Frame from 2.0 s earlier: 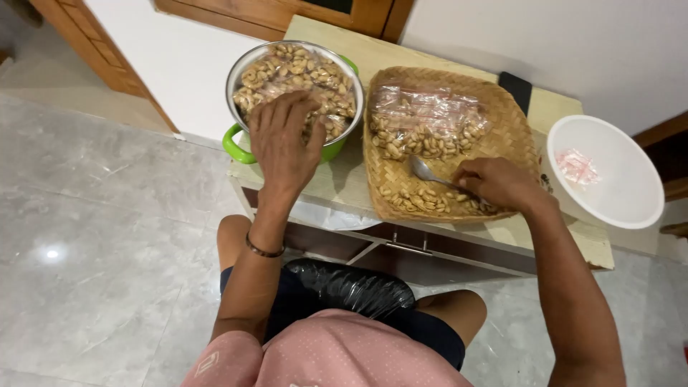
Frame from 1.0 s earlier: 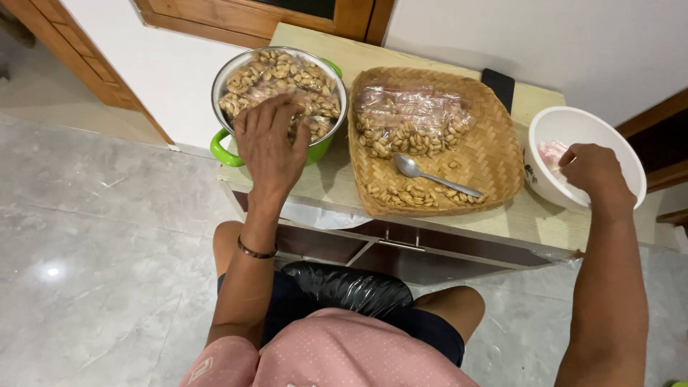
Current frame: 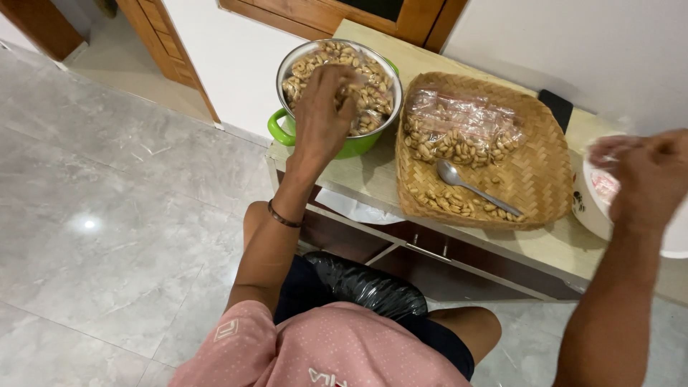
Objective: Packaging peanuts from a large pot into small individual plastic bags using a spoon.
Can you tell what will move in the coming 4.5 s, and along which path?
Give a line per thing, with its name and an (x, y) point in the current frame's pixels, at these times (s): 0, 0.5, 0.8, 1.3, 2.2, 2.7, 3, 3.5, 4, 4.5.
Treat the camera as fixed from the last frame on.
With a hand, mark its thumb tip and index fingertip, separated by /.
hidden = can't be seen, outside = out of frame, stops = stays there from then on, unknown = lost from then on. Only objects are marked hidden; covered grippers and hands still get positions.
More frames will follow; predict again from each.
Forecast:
small clear zip bag: (611, 153) (446, 135) (456, 151) (450, 158) (459, 166) (460, 162) (469, 164) (491, 150) (470, 128) (462, 131)
left hand: (352, 101)/(357, 80) (438, 126)/(450, 93) (448, 151)/(464, 115) (451, 160)/(461, 124) (447, 143)/(454, 134) (445, 148)/(452, 139) (458, 156)/(461, 138) (480, 161)/(486, 123) (470, 132)/(472, 107) (470, 132)/(473, 117)
right hand: (621, 152)/(643, 158) (438, 158)/(446, 140) (436, 158)/(450, 147) (451, 173)/(448, 162) (455, 170)/(451, 164) (470, 169)/(457, 152) (467, 156)/(467, 146) (492, 135)/(491, 130) (547, 141)/(530, 141) (540, 148)/(525, 151)

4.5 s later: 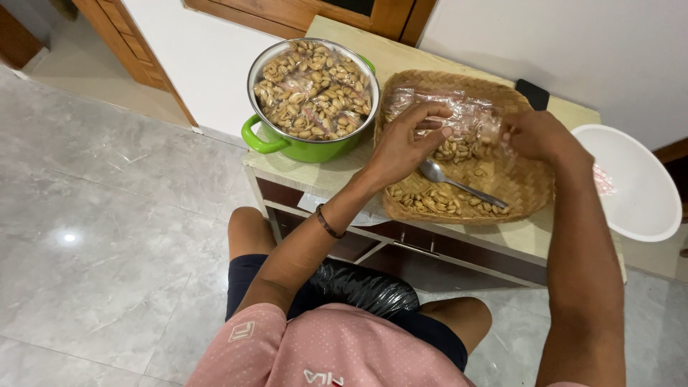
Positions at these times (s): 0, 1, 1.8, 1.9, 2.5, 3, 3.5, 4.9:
small clear zip bag: (441, 130) (440, 130) (441, 130) (441, 130) (455, 140) (452, 154) (450, 159) (446, 163)
left hand: (448, 131)/(451, 115) (450, 133)/(451, 118) (448, 130)/(451, 117) (449, 129)/(452, 115) (439, 149)/(453, 121) (448, 175)/(465, 126) (447, 182)/(458, 146) (452, 185)/(465, 143)
right hand: (519, 140)/(505, 143) (497, 134)/(496, 129) (481, 181)/(479, 176) (469, 179)/(468, 175) (466, 152)/(473, 120) (468, 153)/(475, 127) (468, 150)/(472, 124) (465, 166)/(477, 130)

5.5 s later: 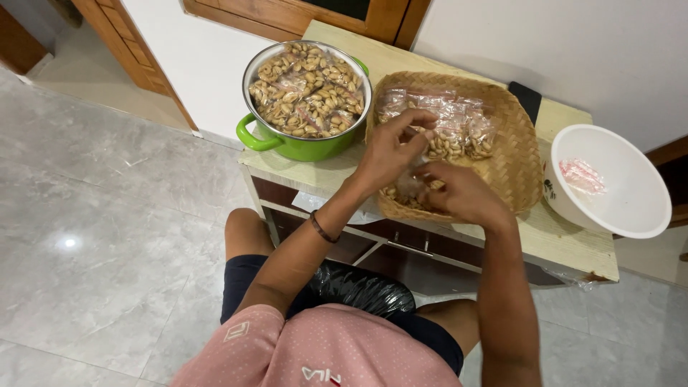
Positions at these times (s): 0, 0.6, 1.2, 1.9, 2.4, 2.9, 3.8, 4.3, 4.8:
small clear zip bag: (414, 177) (418, 160) (432, 147) (434, 150) (436, 154) stops
left hand: (431, 136)/(437, 117) (425, 141)/(428, 130) (437, 166)/(449, 121) (442, 176)/(448, 124) (442, 183)/(453, 127) stops
right hand: (422, 198)/(414, 176) (421, 177)/(419, 175) (447, 141)/(450, 150) (456, 146)/(450, 145) (464, 148)/(453, 152) (458, 151)/(451, 155) (452, 149)/(446, 152) (460, 155)/(448, 155) (457, 156)/(446, 156)

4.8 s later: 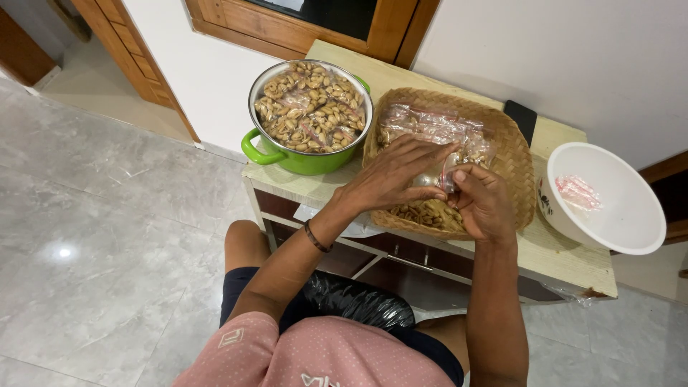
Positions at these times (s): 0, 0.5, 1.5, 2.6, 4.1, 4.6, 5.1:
metal spoon: (445, 198) (445, 198) (445, 198) (450, 213) (478, 145) (469, 182) (447, 204)
small clear zip bag: (440, 174) (441, 174) (435, 172) (433, 155) (435, 162) (427, 150) (431, 152)
left hand: (443, 201)/(458, 146) (443, 201)/(458, 147) (442, 187)/(452, 151) (446, 176)/(447, 128) (447, 182)/(449, 131) (442, 166)/(438, 120) (439, 175)/(443, 128)
right hand: (458, 173)/(447, 173) (453, 178)/(448, 176) (449, 169)/(449, 173) (474, 213)/(466, 219) (537, 136)/(527, 154) (504, 185)/(488, 182) (464, 203)/(452, 203)

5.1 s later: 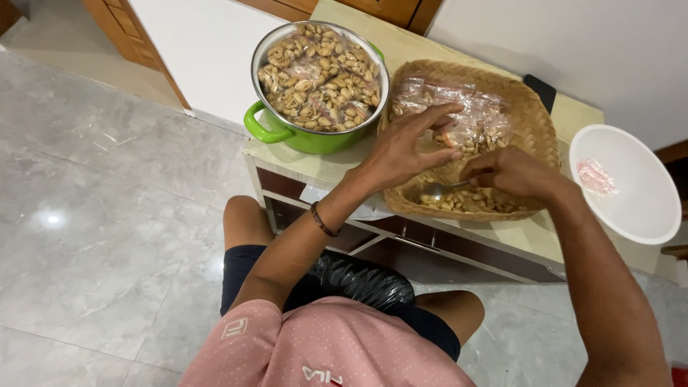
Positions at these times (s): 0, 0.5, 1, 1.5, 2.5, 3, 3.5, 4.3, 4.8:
metal spoon: (456, 188) (479, 185) (508, 167) (496, 139) (438, 194) stops
small clear zip bag: (445, 133) (446, 136) (444, 142) (446, 146) (442, 141) (435, 151) (445, 168) (435, 157) (436, 165)
left hand: (452, 159)/(461, 107) (457, 160)/(460, 106) (454, 167)/(462, 112) (450, 168)/(460, 117) (443, 163)/(455, 114) (438, 164)/(451, 121) (437, 164)/(439, 157) (431, 128)/(437, 117) (428, 169)/(443, 142)
right hand: (473, 187)/(460, 186) (497, 189)/(495, 192) (548, 168)/(527, 167) (546, 121)/(510, 132) (469, 161)/(465, 140) (437, 155)/(440, 144) (459, 148)/(457, 150) (452, 158)/(456, 151) (447, 160)/(452, 150)

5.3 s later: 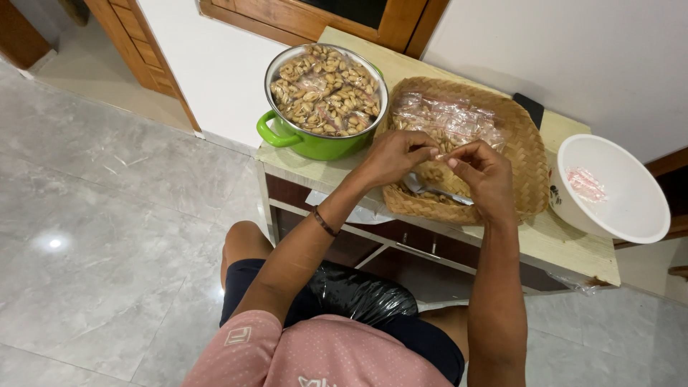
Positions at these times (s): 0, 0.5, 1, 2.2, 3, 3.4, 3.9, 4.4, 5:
small clear zip bag: (435, 169) (436, 169) (433, 165) (433, 164) (438, 160) (442, 158) (441, 151) stops
left hand: (436, 153)/(437, 152) (439, 155)/(441, 153) (433, 162)/(433, 156) (434, 161)/(439, 146) (432, 162)/(445, 140) (434, 162)/(441, 135) (430, 148)/(432, 133) (423, 150)/(430, 128) (423, 144)/(432, 129)
right hand: (445, 162)/(451, 154) (444, 163)/(451, 148) (431, 175)/(443, 134) (431, 177)/(435, 151) (442, 167)/(448, 152) (458, 154)/(461, 152) (456, 160)/(464, 139) (467, 155)/(476, 134) (457, 140)/(450, 139)

